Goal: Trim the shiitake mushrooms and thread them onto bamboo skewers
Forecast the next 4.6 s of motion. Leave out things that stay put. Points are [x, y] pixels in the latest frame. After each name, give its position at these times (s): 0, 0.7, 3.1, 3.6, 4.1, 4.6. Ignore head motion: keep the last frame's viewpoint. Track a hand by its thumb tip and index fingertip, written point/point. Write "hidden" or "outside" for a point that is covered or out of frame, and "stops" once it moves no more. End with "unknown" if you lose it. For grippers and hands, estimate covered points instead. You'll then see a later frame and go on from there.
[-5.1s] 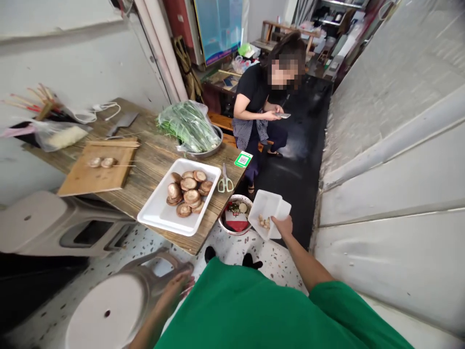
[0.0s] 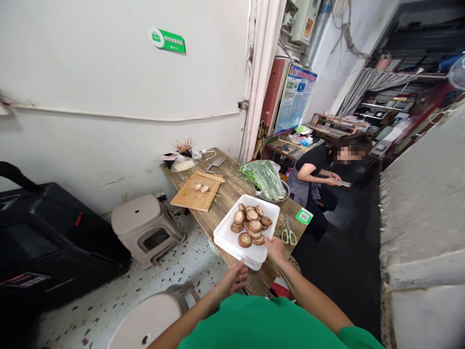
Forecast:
white plastic tray (scraps, then empty): hidden [240, 260] [117, 224] [127, 207] [134, 196] [134, 196]
white plastic tray of mushrooms: [248, 228] [248, 228] [250, 233] [245, 217] stops
skewered pair of mushrooms: [201, 188] [201, 188] [201, 188] [201, 188] [201, 188] [194, 180]
right hand: [266, 237]/[265, 243] [268, 240]/[267, 246] [260, 236]/[262, 241] [218, 187]/[219, 185] [209, 187]/[208, 186] [195, 180]/[193, 183]

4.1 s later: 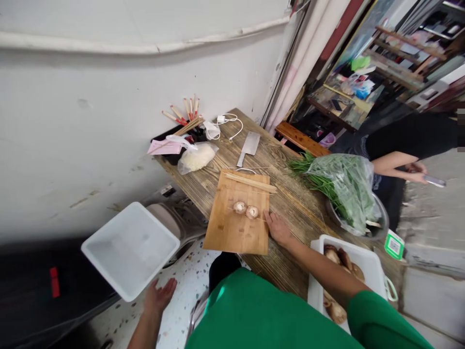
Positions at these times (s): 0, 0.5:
left hand: [166, 278]/[164, 279] [206, 232]/[208, 224]
right hand: [269, 222]/[263, 214] [262, 239]/[256, 240]

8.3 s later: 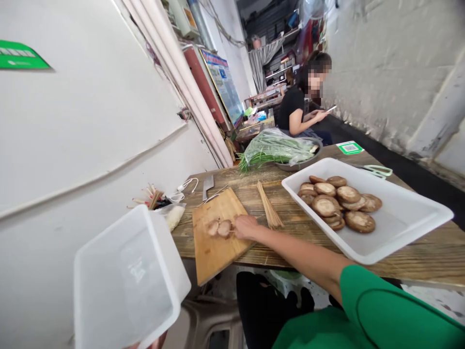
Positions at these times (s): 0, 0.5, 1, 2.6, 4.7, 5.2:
skewered pair of mushrooms: [219, 228] [251, 198] stops
single bamboo skewer: hidden hidden hidden hidden outside [346, 288]
brown shiitake mushroom: hidden hidden hidden hidden [281, 234] [267, 232]
right hand: [238, 232]/[237, 226] [256, 214]/[256, 209] [280, 211]/[282, 215] unknown

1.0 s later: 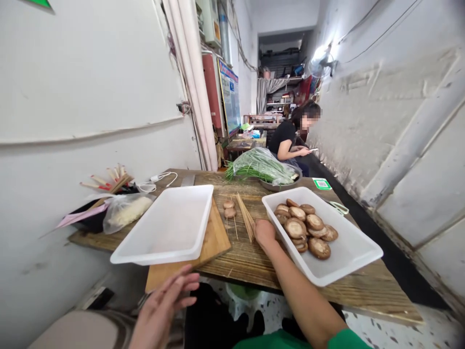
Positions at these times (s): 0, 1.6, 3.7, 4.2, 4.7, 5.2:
single bamboo skewer: hidden hidden [417, 276] [304, 301] [304, 312] [311, 312]
brown shiitake mushroom: hidden hidden [254, 246] [241, 241] [245, 239] [251, 237]
left hand: [184, 274]/[190, 264] [316, 234]/[307, 217] [252, 241]/[255, 236] [238, 237]/[239, 233] [240, 235]/[243, 231] [245, 233]/[249, 227]

